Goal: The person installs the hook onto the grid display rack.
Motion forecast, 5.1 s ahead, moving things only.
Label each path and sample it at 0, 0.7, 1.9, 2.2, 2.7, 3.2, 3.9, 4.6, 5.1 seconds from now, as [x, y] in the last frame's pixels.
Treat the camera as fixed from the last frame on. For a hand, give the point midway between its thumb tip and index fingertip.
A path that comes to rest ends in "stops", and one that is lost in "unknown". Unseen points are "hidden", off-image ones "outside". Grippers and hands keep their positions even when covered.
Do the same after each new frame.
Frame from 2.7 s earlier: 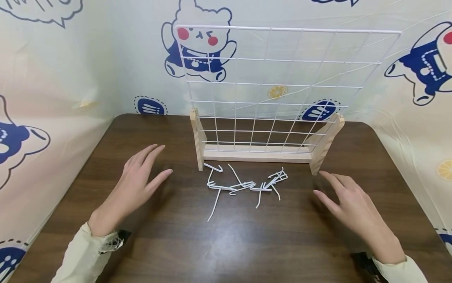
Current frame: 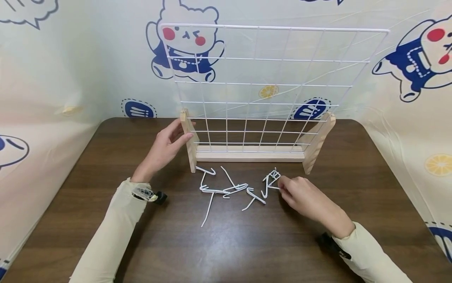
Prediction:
white metal hook: [269, 186] [269, 186] [274, 175] [274, 173] [281, 165] [299, 151] [319, 130] [339, 101] [350, 84]
right hand: [277, 191] [271, 185] [278, 178] [280, 178] [284, 174] [303, 162] [324, 140] [347, 109] [360, 91]

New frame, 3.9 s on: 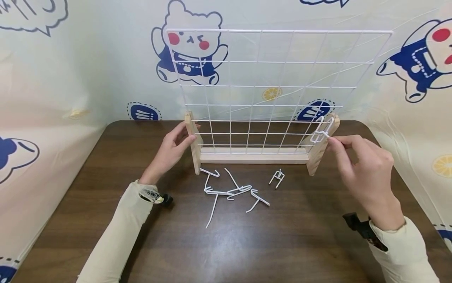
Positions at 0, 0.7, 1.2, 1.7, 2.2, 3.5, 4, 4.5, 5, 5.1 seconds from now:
white metal hook: [322, 131] [342, 102] [353, 85] [362, 73] [363, 67] [365, 70] [364, 70] [359, 78] stops
right hand: [328, 141] [351, 110] [364, 92] [376, 76] [378, 63] [391, 64] [380, 71] [368, 85] [375, 92] [370, 95]

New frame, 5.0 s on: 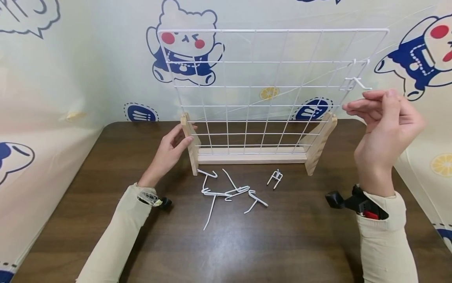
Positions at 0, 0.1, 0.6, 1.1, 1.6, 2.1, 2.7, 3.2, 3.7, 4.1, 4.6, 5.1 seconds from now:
white metal hook: [275, 178] [275, 178] [275, 178] [275, 178] [275, 178] [275, 178] [275, 178] [276, 178] [280, 172] [281, 168] [281, 166] [281, 164]
right hand: [372, 91] [366, 94] [346, 101] [298, 120] [279, 149] [272, 164] [266, 171] [269, 172] [276, 168] [276, 169] [277, 168] [279, 166]

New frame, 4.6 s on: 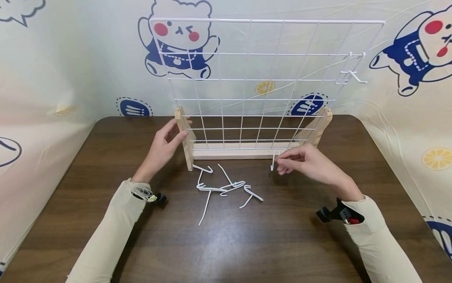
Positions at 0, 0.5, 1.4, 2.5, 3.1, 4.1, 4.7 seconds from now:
white metal hook: [275, 161] [275, 159] [274, 157] [287, 129] [288, 104] [284, 69] [281, 70]
right hand: [272, 163] [274, 161] [280, 151] [294, 135] [296, 110] [291, 68] [280, 77]

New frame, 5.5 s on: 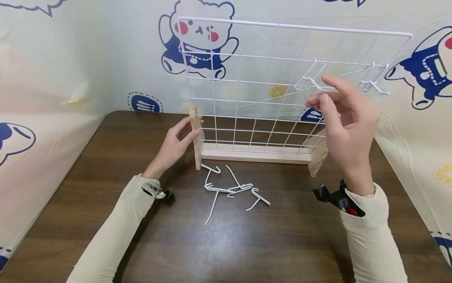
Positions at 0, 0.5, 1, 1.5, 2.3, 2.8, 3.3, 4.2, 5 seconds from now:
white metal hook: [311, 77] [309, 77] [301, 75] [316, 67] [311, 77] stops
right hand: [316, 87] [313, 86] [306, 79] [322, 71] [307, 105] [288, 131] [270, 148] [244, 188] [249, 207]

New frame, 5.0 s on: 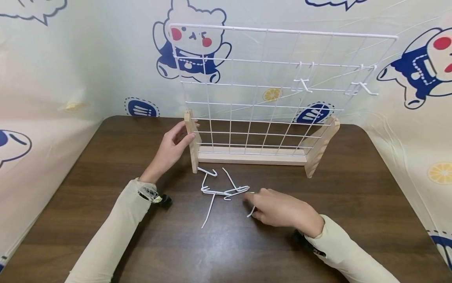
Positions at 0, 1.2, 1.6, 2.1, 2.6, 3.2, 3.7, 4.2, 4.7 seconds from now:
white metal hook: [254, 205] [259, 184] [256, 181] [254, 184] [256, 187] [266, 173] [266, 179] [269, 175] [271, 160]
right hand: [246, 210] [252, 197] [253, 193] [257, 183] [257, 185] [262, 173] [264, 178] [268, 176] [264, 171]

